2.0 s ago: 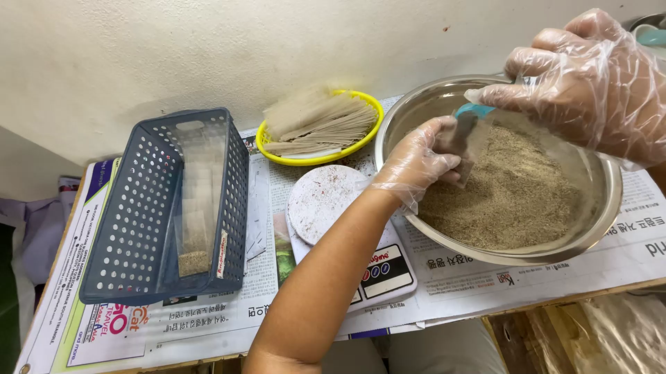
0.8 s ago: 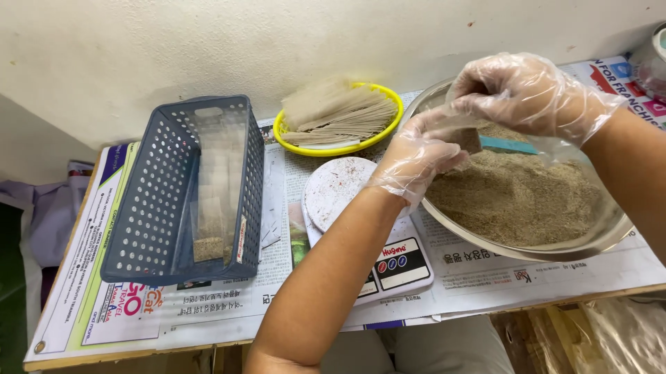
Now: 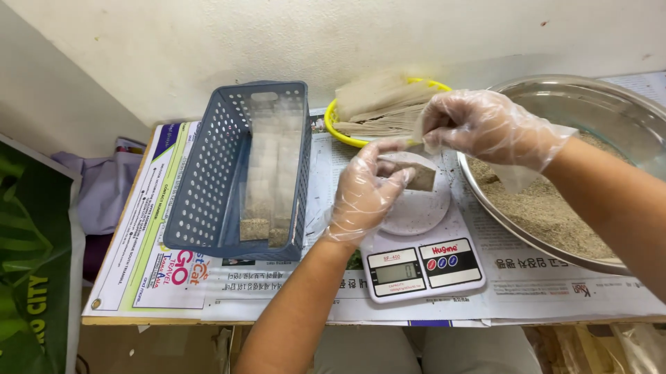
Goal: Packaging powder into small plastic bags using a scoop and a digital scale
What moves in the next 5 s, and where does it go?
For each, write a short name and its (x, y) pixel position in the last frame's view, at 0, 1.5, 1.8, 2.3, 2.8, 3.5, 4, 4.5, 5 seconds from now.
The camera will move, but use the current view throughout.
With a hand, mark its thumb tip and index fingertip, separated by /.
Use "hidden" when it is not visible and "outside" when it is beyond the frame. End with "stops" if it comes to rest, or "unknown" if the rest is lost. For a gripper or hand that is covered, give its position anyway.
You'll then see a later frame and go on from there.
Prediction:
small clear plastic bag: (418, 166) (402, 181) (401, 180) (406, 169) (240, 174) hidden hidden hidden hidden
left hand: (408, 173)/(403, 144) (365, 160)/(369, 141) (394, 209)/(379, 137) (394, 188)/(381, 140) (386, 181)/(376, 150) (379, 177)/(367, 142) (389, 142)/(389, 119) (389, 97)/(393, 94) (399, 82)/(398, 81)
right hand: (431, 142)/(429, 141) (427, 145)/(433, 142) (412, 161)/(417, 157) (441, 138)/(428, 150) (273, 150)/(272, 167) (333, 157)/(322, 152) (536, 136)/(541, 127) (535, 121)/(535, 111) (529, 128)/(529, 121)

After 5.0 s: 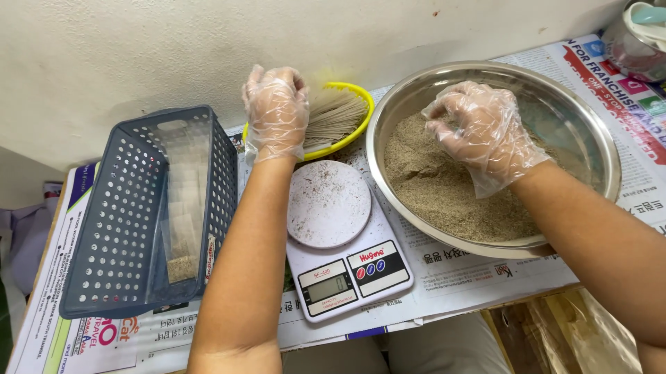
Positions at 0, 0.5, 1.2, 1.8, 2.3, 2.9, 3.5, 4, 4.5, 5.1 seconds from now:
teal plastic scoop: (456, 142) (456, 142) (456, 142) (456, 142) (456, 142) (476, 135) (466, 94) (455, 123) (518, 96) (520, 80)
small clear plastic bag: hidden (402, 70) (423, 118) (433, 117) (432, 120) (428, 133) (421, 117) (421, 115) (446, 110) (463, 116)
left hand: (304, 92)/(302, 91) (402, 81)/(386, 83) (407, 118)/(396, 106) (414, 111)/(417, 126) (443, 124)/(416, 97) (409, 126)/(417, 125) (400, 117)/(412, 122) (403, 116)/(415, 121) (429, 105)/(434, 115) (442, 112)/(450, 127)
right hand: (433, 123)/(433, 116) (414, 123)/(407, 116) (453, 109)/(455, 117) (456, 89)/(458, 130) (447, 99)/(448, 110) (485, 140)/(482, 134) (477, 115)/(466, 105) (455, 136)/(441, 125) (532, 108)/(510, 89) (534, 90)/(514, 70)

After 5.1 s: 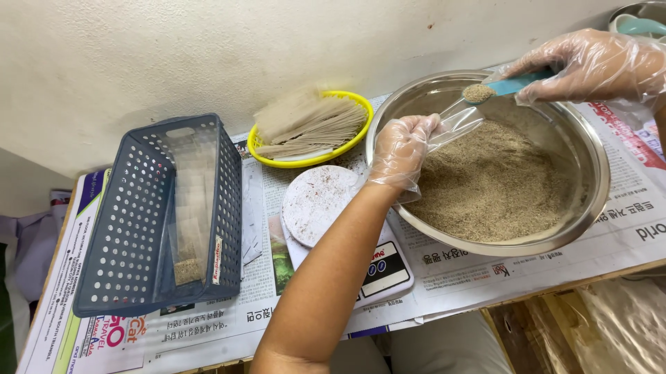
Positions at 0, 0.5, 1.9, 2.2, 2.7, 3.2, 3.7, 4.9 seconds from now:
teal plastic scoop: (508, 87) (504, 109) (472, 139) (459, 144) stops
small clear plastic bag: (455, 122) (450, 131) (437, 138) (433, 137) (428, 148) (321, 176) (336, 203) (331, 206)
left hand: (435, 118)/(443, 132) (440, 122)/(446, 132) (431, 127)/(422, 92) (435, 130)/(423, 97) (424, 155)/(424, 122) (272, 167)/(281, 146) (286, 188)/(294, 170) (325, 219)/(308, 226)
right hand: (522, 97)/(503, 79) (517, 122)/(491, 104) (480, 148)/(467, 129) (452, 133)/(446, 114) (422, 118)/(417, 121) (331, 149)/(326, 143) (348, 176)/(342, 141) (345, 178)/(356, 157)

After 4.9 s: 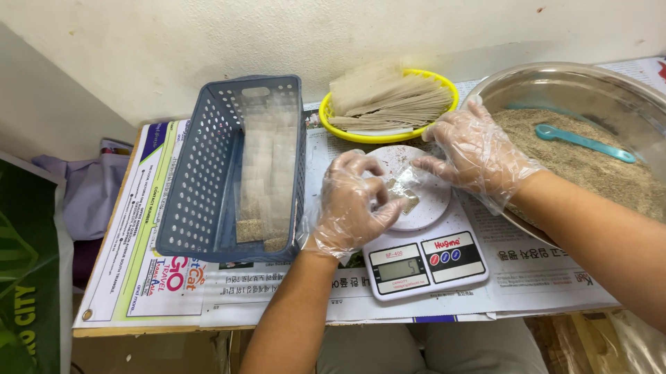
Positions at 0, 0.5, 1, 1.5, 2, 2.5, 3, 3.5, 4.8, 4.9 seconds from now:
small clear plastic bag: (404, 190) (422, 170) (241, 193) (274, 224) hidden hidden hidden hidden hidden hidden
left hand: (402, 201)/(382, 206) (403, 202)/(401, 195) (407, 194)/(403, 185) (409, 203)/(405, 181) (391, 182)/(395, 175) (393, 79)/(385, 95) (382, 70)/(380, 71) (386, 66)/(387, 71) (378, 85)/(383, 86) (382, 83)/(385, 84)
right hand: (418, 164)/(431, 144) (437, 143)/(438, 158) (251, 155)/(251, 173) (268, 218)/(276, 205) (475, 98)/(475, 79) (532, 120)/(529, 104) (529, 129)/(528, 114) (523, 128)/(523, 113) (521, 133)/(518, 119) (520, 133)/(519, 120)

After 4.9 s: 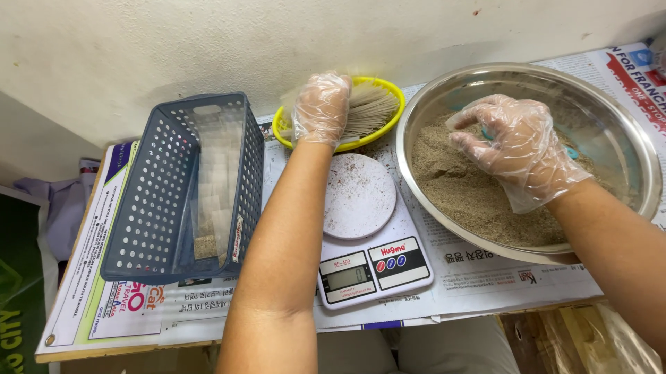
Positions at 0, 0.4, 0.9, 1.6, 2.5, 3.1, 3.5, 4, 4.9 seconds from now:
teal plastic scoop: (491, 135) (491, 135) (491, 135) (491, 135) (520, 141) (512, 129) (517, 119) (505, 128) (552, 91)
small clear plastic bag: hidden hidden (477, 123) (470, 146) (445, 135) (455, 142) (438, 138) (435, 136) (489, 120)
left hand: (334, 91)/(337, 93) (333, 82)/(340, 80) (486, 99)/(471, 87) (460, 167)/(462, 121) (424, 128)/(432, 143) (432, 132)/(440, 147) (418, 129)/(427, 145) (416, 127)/(426, 143) (462, 113)/(470, 135)
right hand: (457, 138)/(455, 125) (455, 138)/(455, 125) (467, 116)/(477, 119) (499, 148)/(496, 128) (524, 147)/(523, 139) (527, 130)/(530, 132) (507, 102)/(540, 125) (509, 144)/(490, 123) (565, 107)/(539, 78)

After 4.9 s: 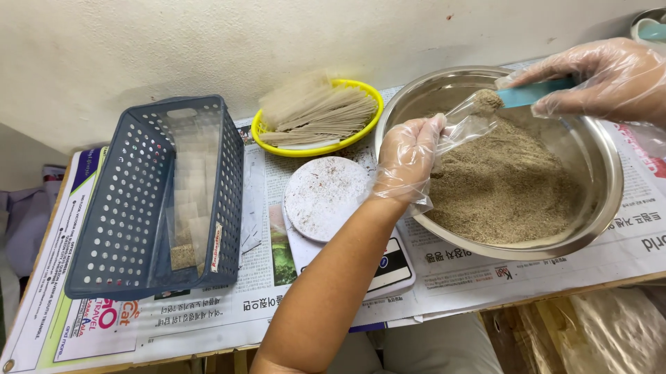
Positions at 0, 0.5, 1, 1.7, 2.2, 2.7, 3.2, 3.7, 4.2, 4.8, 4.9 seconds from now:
teal plastic scoop: (523, 96) (522, 100) (480, 111) (503, 85) (474, 148) stops
small clear plastic bag: (465, 124) (467, 127) (470, 136) (448, 120) (450, 118) (397, 131) (338, 198) stops
left hand: (439, 117)/(447, 138) (446, 119)/(456, 136) (459, 153)/(464, 118) (429, 145)/(445, 119) (448, 137)/(444, 124) (413, 153)/(403, 141) (313, 173)/(300, 152) (307, 183)/(304, 168) (317, 190)/(308, 165) (346, 222)/(311, 146) (346, 220)/(310, 145)
right hand: (536, 110)/(511, 83) (534, 116)/(505, 92) (517, 104)/(480, 90) (510, 103)/(502, 62) (491, 114)/(467, 99) (405, 106)/(397, 99) (350, 167)/(341, 155) (359, 161)/(356, 147) (358, 161)/(352, 142) (350, 163)/(350, 152) (350, 170)/(356, 157)

